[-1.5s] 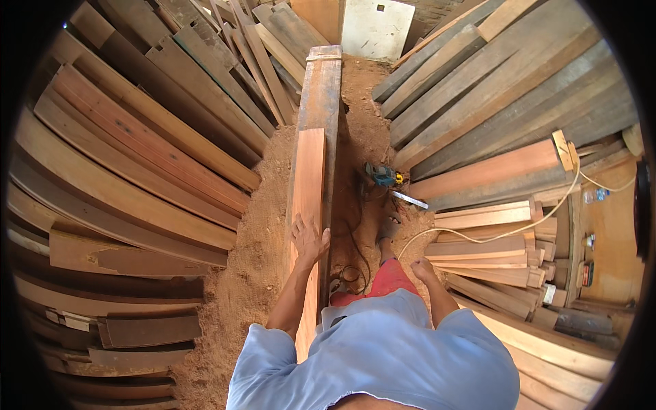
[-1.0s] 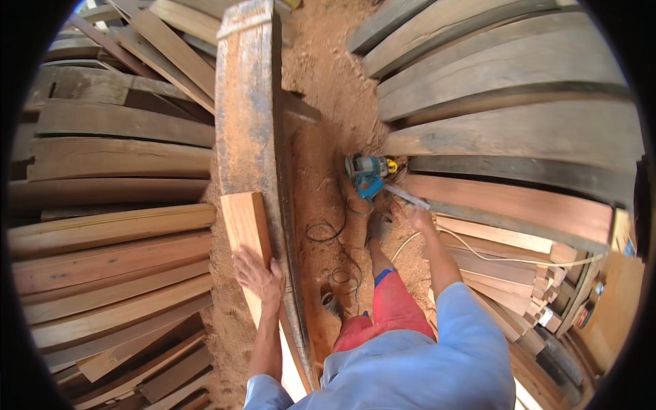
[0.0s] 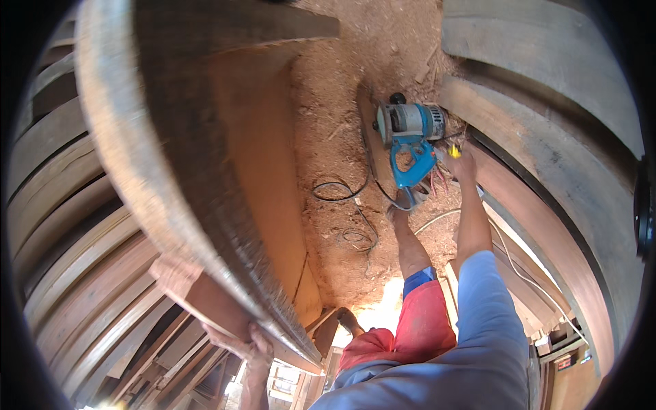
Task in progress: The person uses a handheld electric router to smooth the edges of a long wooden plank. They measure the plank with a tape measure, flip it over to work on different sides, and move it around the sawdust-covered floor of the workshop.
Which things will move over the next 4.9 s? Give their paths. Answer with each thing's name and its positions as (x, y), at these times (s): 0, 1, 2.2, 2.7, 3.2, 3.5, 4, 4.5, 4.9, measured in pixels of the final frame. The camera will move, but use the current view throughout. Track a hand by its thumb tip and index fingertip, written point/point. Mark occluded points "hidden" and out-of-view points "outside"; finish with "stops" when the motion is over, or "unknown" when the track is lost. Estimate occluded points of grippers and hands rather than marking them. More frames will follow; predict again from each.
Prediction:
long reddish wooden plank: (234, 323) (328, 251) stops
yellow tape measure: (454, 153) (347, 371) (283, 358) (280, 362) (289, 351) (281, 320) (205, 216) (213, 197) (246, 275)
left hand: (246, 327)/(206, 329) (305, 338)/(308, 322) (293, 356)/(293, 349) (309, 356)/(309, 355) (306, 353)/(306, 351) (305, 343)/(306, 337) (301, 334)/(301, 328) (301, 333)/(300, 328) (308, 332)/(307, 331)
right hand: (445, 156)/(456, 151) (326, 374)/(329, 359) (289, 368)/(283, 353) (287, 367)/(281, 351) (293, 369)/(288, 357) (278, 345)/(270, 333) (217, 220)/(204, 207) (219, 213)/(203, 199) (260, 301)/(238, 270)

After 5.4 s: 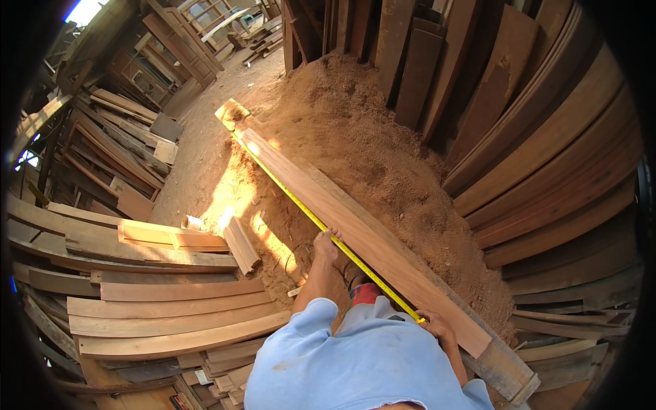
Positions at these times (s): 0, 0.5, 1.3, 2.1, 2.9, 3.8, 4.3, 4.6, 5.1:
long reddish wooden plank: (354, 231) (354, 231) (345, 232) (346, 227) (338, 227) (378, 257) (382, 254) (395, 263) (409, 264)
yellow tape measure: (421, 321) (412, 289) hidden (439, 265) (426, 276) (418, 282) hidden hidden hidden
left hand: (330, 228)/(332, 229) (390, 255)/(390, 249) (375, 241)/(375, 237) (370, 244)/(381, 231) (361, 245)/(372, 232) (356, 244)/(358, 225) (346, 241)/(348, 223) (347, 243)/(352, 225) (348, 241)/(356, 222)
right hand: (419, 325)/(417, 314) (408, 293)/(412, 286) (410, 273)/(415, 269) (429, 264)/(430, 265) (419, 274)/(425, 273) (412, 281)/(415, 280) (362, 342)/(361, 344) (341, 348)/(341, 350) (362, 341)/(358, 343)

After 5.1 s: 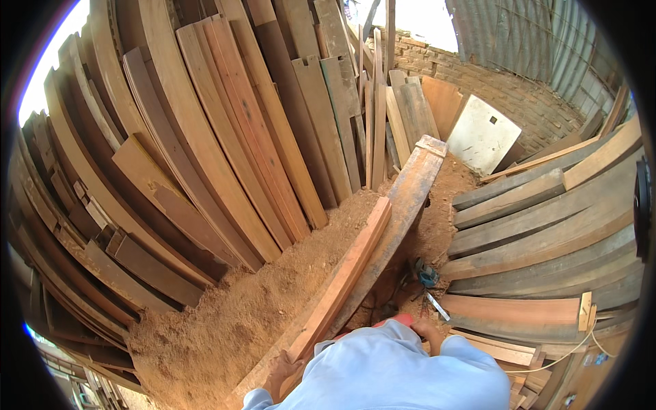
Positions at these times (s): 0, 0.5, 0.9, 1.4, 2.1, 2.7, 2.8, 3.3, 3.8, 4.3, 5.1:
long reddish wooden plank: (330, 302) (324, 300) (317, 310) (325, 315) (319, 313) (304, 338) (297, 347) (323, 324) stops
yellow tape measure: hidden (351, 311) hidden hidden hidden (307, 326) (306, 329) (309, 336) (323, 318) (254, 383) (323, 304)
left hand: (304, 363)/(285, 357) (300, 360)/(284, 351) (300, 359)/(286, 349) (303, 360)/(291, 350) (296, 359)/(279, 337) (301, 350)/(288, 340) (299, 340)/(299, 337) (288, 348)/(292, 347) outside (274, 381)/(277, 390) (280, 387)/(283, 387)
right hand: (407, 329)/(411, 331) (349, 317)/(351, 298) (321, 320)/(309, 303) (330, 329)/(326, 317) (320, 321)/(315, 312) (313, 330)/(307, 314) (304, 339)/(298, 319) (312, 344)/(299, 333) (327, 327)/(321, 321) (255, 390)/(252, 382) (326, 311)/(317, 303)

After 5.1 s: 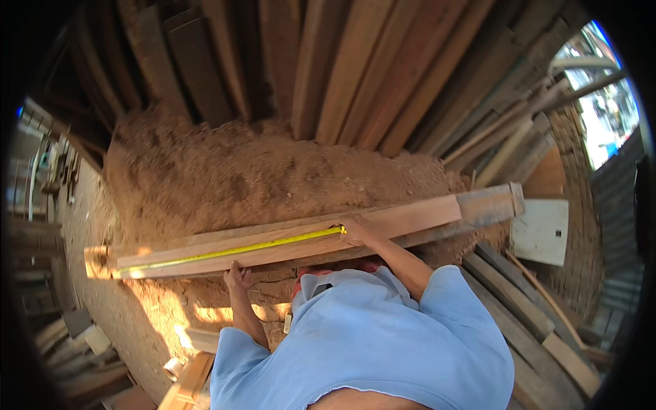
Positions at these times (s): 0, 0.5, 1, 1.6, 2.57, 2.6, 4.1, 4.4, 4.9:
long reddish wooden plank: (297, 244) (297, 244) (297, 244) (297, 244) (297, 244) (297, 244) (339, 219) (338, 211) (339, 211)
yellow tape measure: (342, 231) (439, 224) (433, 222) (432, 222) (325, 259) (325, 256) hidden hidden (378, 313)
left hand: (233, 261)/(234, 262) (292, 253)/(291, 253) (295, 254)/(294, 255) (290, 253)/(291, 254) (243, 207)/(247, 209) (252, 207)/(256, 209) (382, 241)/(393, 217) (388, 242)/(403, 218) (390, 245)/(406, 220)
right hand: (340, 239)/(338, 224) (457, 224)/(453, 214) (454, 224)/(450, 213) (454, 224)/(450, 213) (330, 272)/(330, 263) (329, 271)/(329, 261) (361, 311)/(364, 312) (362, 312)/(365, 315) (386, 294)/(382, 296)

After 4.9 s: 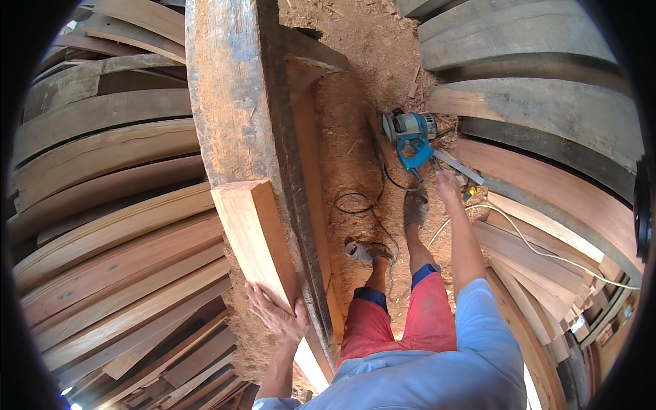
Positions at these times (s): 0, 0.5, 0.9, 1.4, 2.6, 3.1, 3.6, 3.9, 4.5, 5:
long reddish wooden plank: (277, 297) (292, 294) (305, 312) (328, 349) (297, 231) (299, 242) (296, 252) (282, 270) (295, 292) (303, 322)
left hand: (299, 299)/(254, 285) (309, 295)/(264, 280) (319, 279)/(275, 257) (338, 364)/(302, 359) (330, 303)/(286, 287) (323, 298)/(278, 283) (318, 299)/(276, 281) (302, 314)/(265, 297) (298, 323)/(287, 301) (313, 342)/(292, 335)
right hand: (438, 175)/(441, 175) (340, 225)/(343, 208) (255, 302)/(245, 286) (321, 352)/(293, 342) (309, 277)/(282, 254) (346, 257)/(350, 230) (302, 265)/(321, 270) (289, 292)/(305, 280) (295, 283)/(310, 280) (341, 316)/(352, 308)

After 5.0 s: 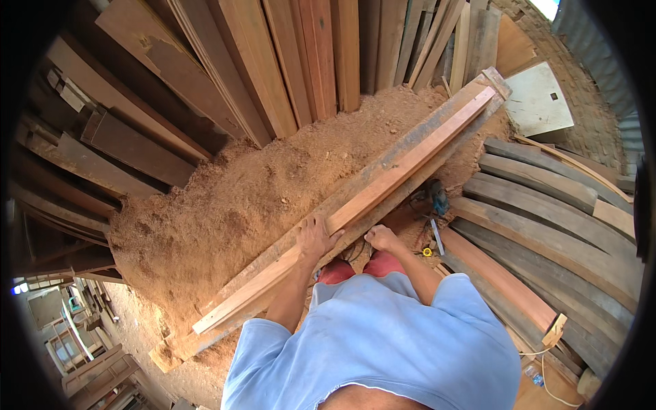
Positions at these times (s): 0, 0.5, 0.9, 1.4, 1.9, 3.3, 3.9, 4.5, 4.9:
long reddish wooden plank: (343, 215) (324, 234) (282, 263) (239, 300) (224, 313) (240, 299) (289, 262) (359, 196) (379, 172)
left hand: (341, 234)/(320, 218) (342, 236)/(321, 223) (279, 292)/(261, 299) (210, 329)/(205, 327) (202, 333)/(203, 316) (207, 328)/(204, 322) (291, 299)/(283, 295) (343, 236)/(328, 219) (351, 212)/(332, 200)
right hand: (365, 236)/(371, 238) (359, 227)/(366, 226) (288, 243)/(289, 236) (222, 307)/(224, 295) (221, 314)/(226, 300) (224, 304)/(226, 296) (323, 291)/(320, 284) (397, 232)/(396, 223) (421, 229)/(421, 225)

